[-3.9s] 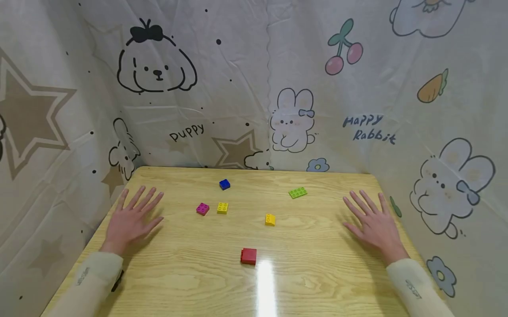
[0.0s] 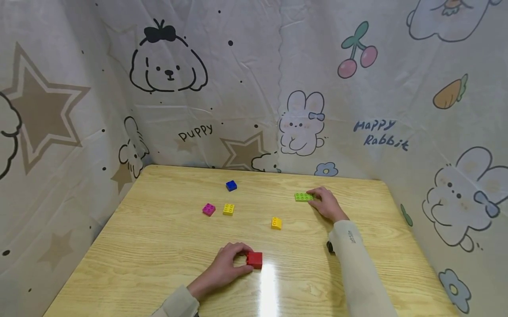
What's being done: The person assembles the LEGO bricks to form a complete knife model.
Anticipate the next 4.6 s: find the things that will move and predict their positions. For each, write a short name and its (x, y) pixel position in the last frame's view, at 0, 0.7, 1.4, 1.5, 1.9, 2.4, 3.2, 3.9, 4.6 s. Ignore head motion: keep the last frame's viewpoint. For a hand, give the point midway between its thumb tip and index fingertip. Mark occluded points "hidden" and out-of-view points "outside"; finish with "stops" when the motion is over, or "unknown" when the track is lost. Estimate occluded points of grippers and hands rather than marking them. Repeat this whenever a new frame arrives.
lime green LEGO plate: (304, 197) (303, 197) (303, 197) (303, 197) (303, 197) (303, 197) (304, 197) (300, 197) (288, 206)
right hand: (306, 195) (306, 195) (306, 195) (306, 195) (306, 195) (306, 195) (306, 196) (303, 197) (292, 206)

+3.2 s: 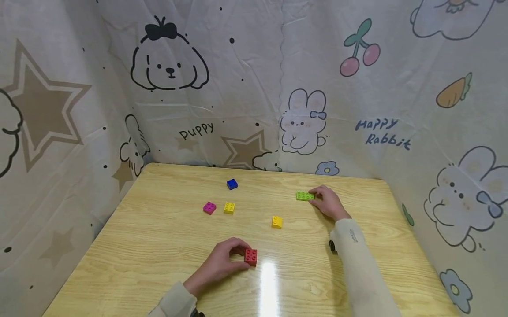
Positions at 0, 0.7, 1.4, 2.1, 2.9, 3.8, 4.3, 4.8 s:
lime green LEGO plate: (305, 196) (301, 196) (289, 205) (277, 220) (262, 237) (256, 249) stops
left hand: (251, 254) (251, 253) (253, 252) (254, 250) (248, 237) (253, 248) stops
right hand: (307, 195) (304, 196) (293, 205) (281, 221) (267, 237) (261, 248) stops

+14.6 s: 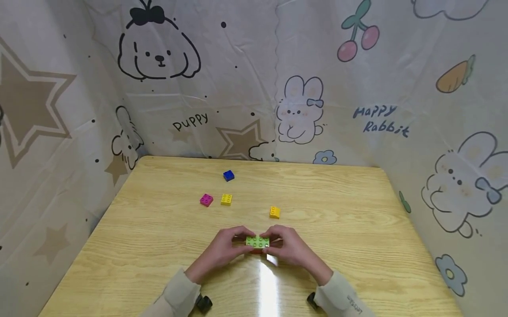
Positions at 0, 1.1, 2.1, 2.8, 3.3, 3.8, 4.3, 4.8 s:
magenta LEGO brick: (206, 200) (206, 200) (206, 199) (214, 201) (230, 209) (249, 229) (254, 235) (256, 237)
left hand: (255, 240) (215, 194) (208, 196) (217, 199) (231, 207) (252, 226) (257, 233) (258, 235)

